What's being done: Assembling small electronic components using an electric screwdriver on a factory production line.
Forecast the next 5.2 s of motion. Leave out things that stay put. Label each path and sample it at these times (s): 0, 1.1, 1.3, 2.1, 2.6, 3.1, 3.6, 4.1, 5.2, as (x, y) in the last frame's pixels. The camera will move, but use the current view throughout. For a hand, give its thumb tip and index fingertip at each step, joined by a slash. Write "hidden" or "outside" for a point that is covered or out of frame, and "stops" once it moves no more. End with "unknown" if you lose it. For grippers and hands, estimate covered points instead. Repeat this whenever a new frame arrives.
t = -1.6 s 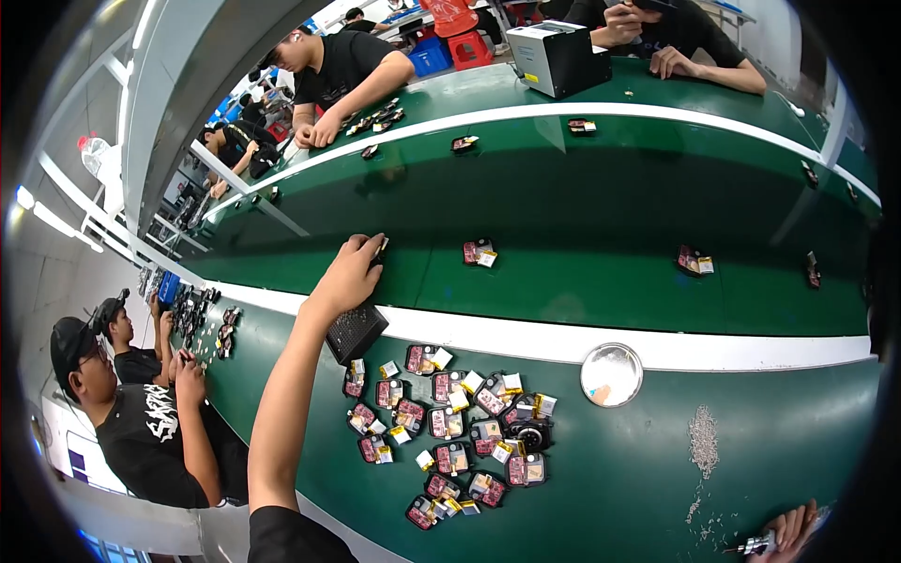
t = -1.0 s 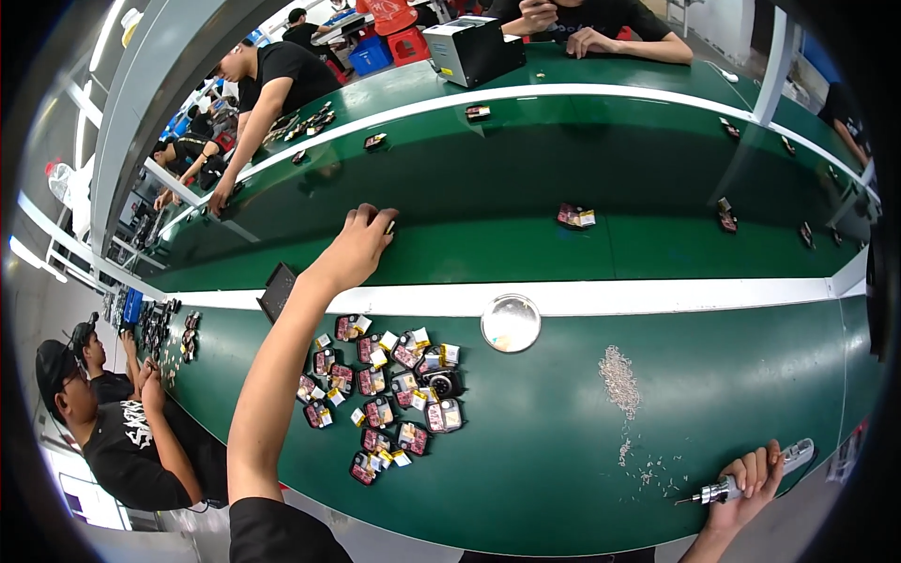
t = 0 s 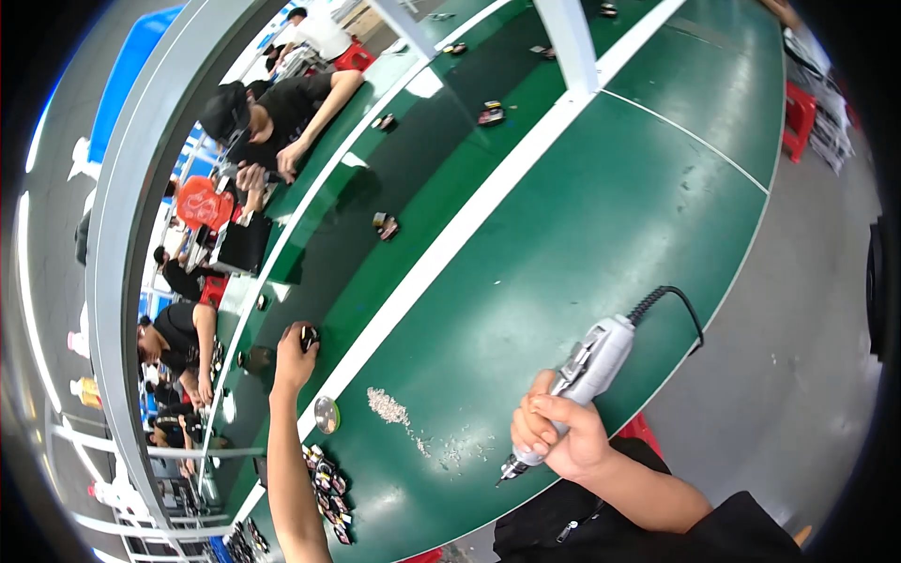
grey electric screwdriver: (580, 383) (576, 376) (575, 380) (571, 393) (549, 434) (542, 453) (533, 467) (531, 473) (582, 407)
black and red module with battery: (308, 338) (534, 233) stops
black and red module with battery: hidden (531, 309) (563, 286) (548, 281) stops
black and red module with battery: hidden hidden (494, 294) (489, 314) stops
left hand: (314, 346)/(308, 327) (539, 324)/(551, 284) (564, 306)/(577, 261) (401, 413)/(404, 388) (490, 504)/(469, 488) (492, 502)/(481, 498) (465, 515)/(488, 508) (494, 499)/(493, 499) (328, 309)/(322, 290)
right hand: (541, 402)/(541, 405) (532, 396)/(534, 404) (531, 398)/(533, 407) (568, 368)/(562, 383) (564, 381)/(545, 404) (551, 411)/(541, 423) (543, 425)/(531, 434) (549, 443)/(534, 457) (570, 401)/(568, 410)

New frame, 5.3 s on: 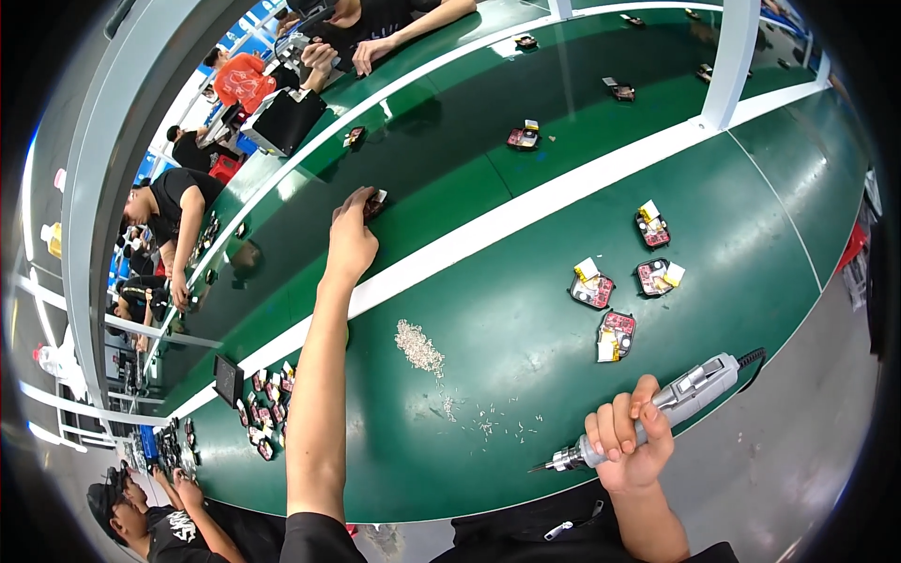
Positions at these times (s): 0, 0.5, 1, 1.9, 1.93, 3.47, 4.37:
grey electric screwdriver: (659, 411) (659, 421) (615, 459) (525, 500) (525, 499) (458, 495) (595, 464)
black and red module with battery: (373, 203) (369, 217) (449, 462) (481, 486) (483, 485) (487, 488) hidden
left hand: (364, 220)/(371, 190) (373, 218)/(363, 198) (439, 483)/(441, 452) (471, 502)/(469, 482) (471, 503)/(469, 481) (471, 507)/(466, 485) (444, 429)/(436, 415)
right hand: (649, 403)/(641, 412) (652, 408)/(643, 416) (619, 458)/(609, 458) (494, 499)/(500, 503) (494, 499)/(501, 503) (425, 507)/(451, 483) (589, 469)/(587, 469)

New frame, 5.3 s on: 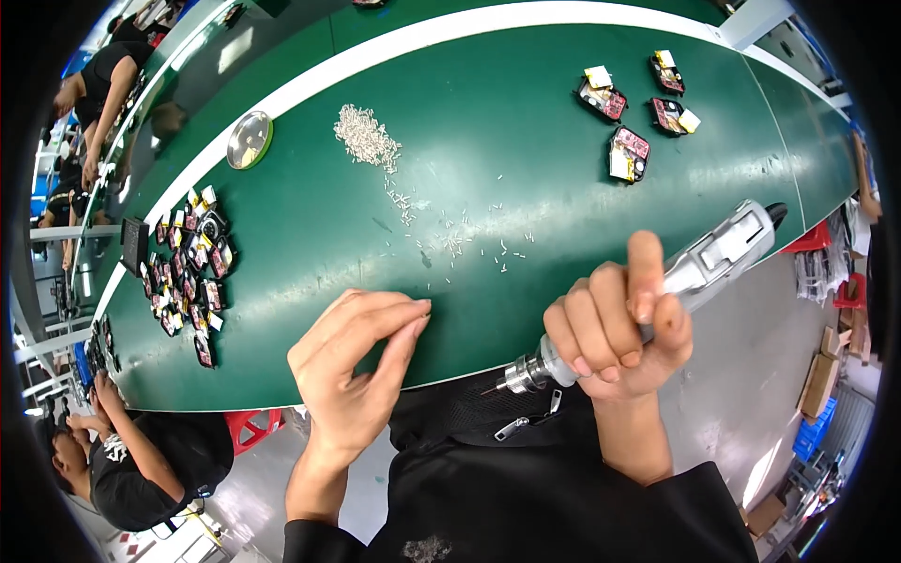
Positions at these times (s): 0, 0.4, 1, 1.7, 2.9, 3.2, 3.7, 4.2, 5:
grey electric screwdriver: (655, 300) (641, 331) (645, 323) (669, 309) (651, 259) (649, 261) (652, 260) (526, 379) (531, 362)
black and red module with battery: hidden hidden hidden hidden (301, 35) (288, 48) (367, 258) (414, 340) (432, 354)
left hand: (409, 315)/(413, 303) (456, 375)/(466, 379) (469, 366)/(481, 376) (516, 358)/(507, 343) (297, 39)/(298, 24) (284, 48)/(280, 40) (355, 251)/(351, 224) (394, 357)/(396, 325) (401, 385)/(403, 345)
right hand: (669, 297)/(643, 302) (779, 288)/(737, 298) (777, 272)/(736, 285) (770, 251)/(741, 271) (650, 246)/(632, 260) (647, 243)/(629, 258) (666, 235)/(646, 252) (485, 381)/(488, 381) (628, 365)/(551, 353)

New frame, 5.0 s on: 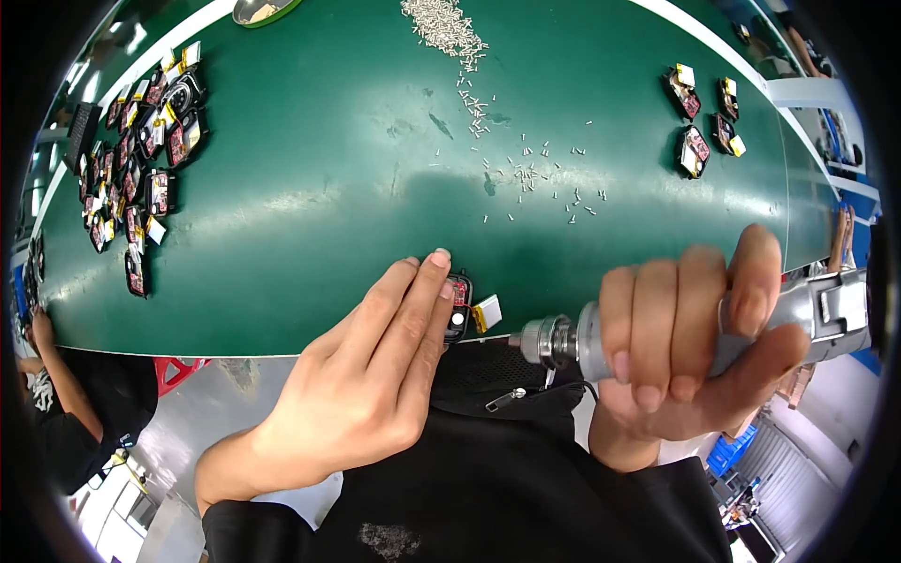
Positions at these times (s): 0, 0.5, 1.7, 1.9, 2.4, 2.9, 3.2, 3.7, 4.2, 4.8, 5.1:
grey electric screwdriver: (697, 329) (620, 258) (766, 292) (687, 248) (698, 266) (689, 266) (682, 270) (708, 282) (717, 314) (704, 318) (703, 317)
black and red module with battery: (459, 307) (460, 306) (185, 150) stops
left hand: (405, 343)/(421, 291) (409, 338)/(426, 293) (182, 232)/(158, 170) (208, 171)/(193, 116) (399, 164)/(426, 145) (355, 154)/(368, 138) (369, 155)/(378, 143) (431, 281)/(424, 292) (493, 319)/(500, 307) (505, 347)/(526, 359) (519, 340)/(527, 360)
right hand: (804, 336)/(727, 321) (779, 216)/(669, 224) (818, 306)/(779, 296) (702, 238)/(680, 248) (690, 261)/(666, 276) (691, 252)/(665, 269) (686, 253)/(667, 270) (723, 258)/(704, 276) (812, 284)/(787, 300) stops

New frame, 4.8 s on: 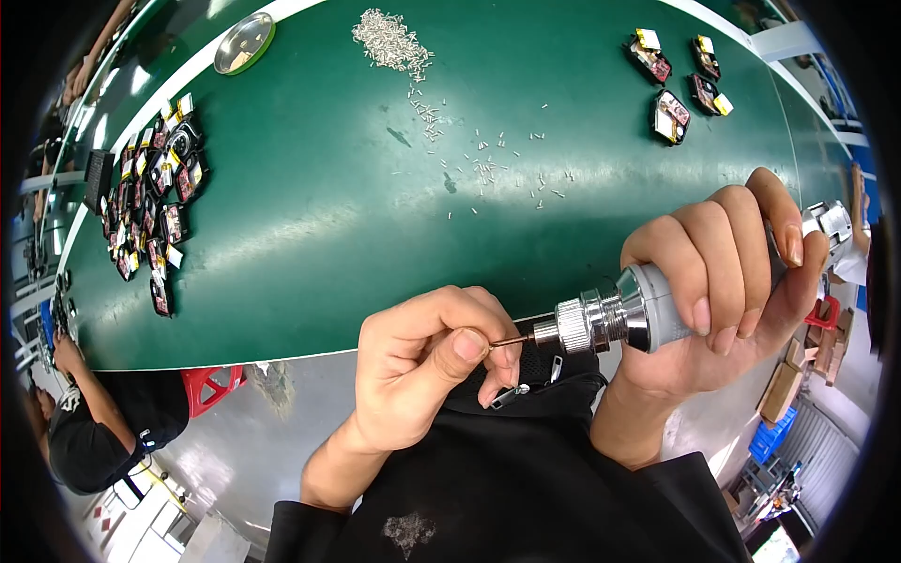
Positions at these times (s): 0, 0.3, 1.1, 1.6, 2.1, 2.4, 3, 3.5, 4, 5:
grey electric screwdriver: (690, 293) (691, 292) (704, 252) (694, 231) (680, 231) (689, 218) (698, 216) (586, 319) (537, 334) (556, 210)
black and red module with battery: hidden hidden hidden outside outside outside (244, 53) (396, 315) (391, 292) (398, 280)
left hand: (470, 336)/(502, 350) (489, 330)/(506, 351) (420, 252)/(456, 230) (374, 198)/(378, 191) (225, 8)/(206, 10) (221, 15)/(209, 6) (376, 264)/(386, 203) (410, 297)/(422, 253) (410, 324)/(416, 278) (406, 319)/(408, 277)
right hand: (822, 238)/(792, 254) (823, 243)/(791, 260) (790, 213)/(768, 224) (763, 204)/(736, 202) (710, 222)/(676, 214) (674, 210)/(650, 212) (652, 201)/(647, 217) (531, 323)/(533, 330) (468, 337)/(467, 330) (728, 122)/(594, 153)

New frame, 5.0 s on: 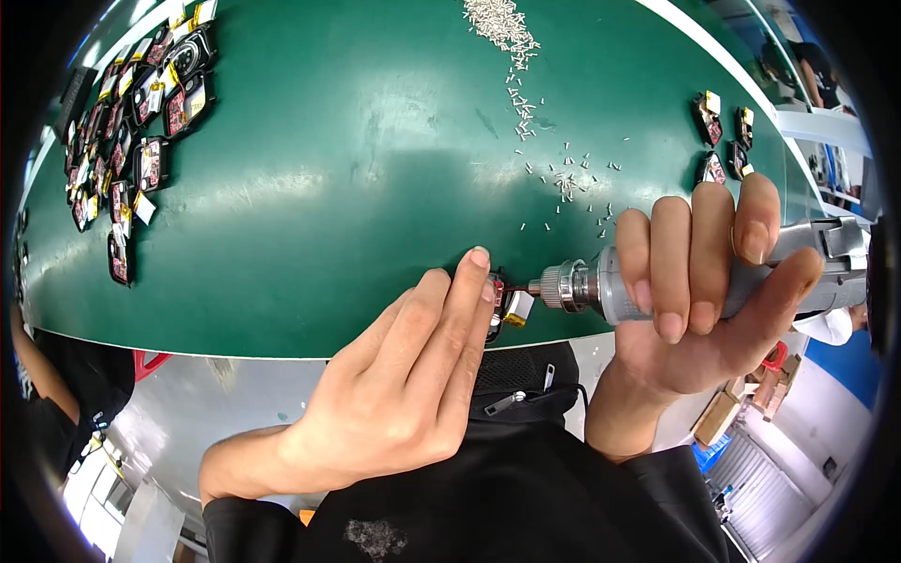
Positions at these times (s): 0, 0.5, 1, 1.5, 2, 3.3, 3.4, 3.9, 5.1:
grey electric screwdriver: (697, 279) (688, 296) (679, 293) (678, 286) (678, 283) (678, 279) (678, 279) (675, 274) (665, 274)
right hand: (827, 269)/(761, 259) (830, 280)/(767, 287) (830, 265)/(772, 278) (829, 251)/(773, 262) (819, 242)/(766, 256) (821, 243)/(762, 250) stops

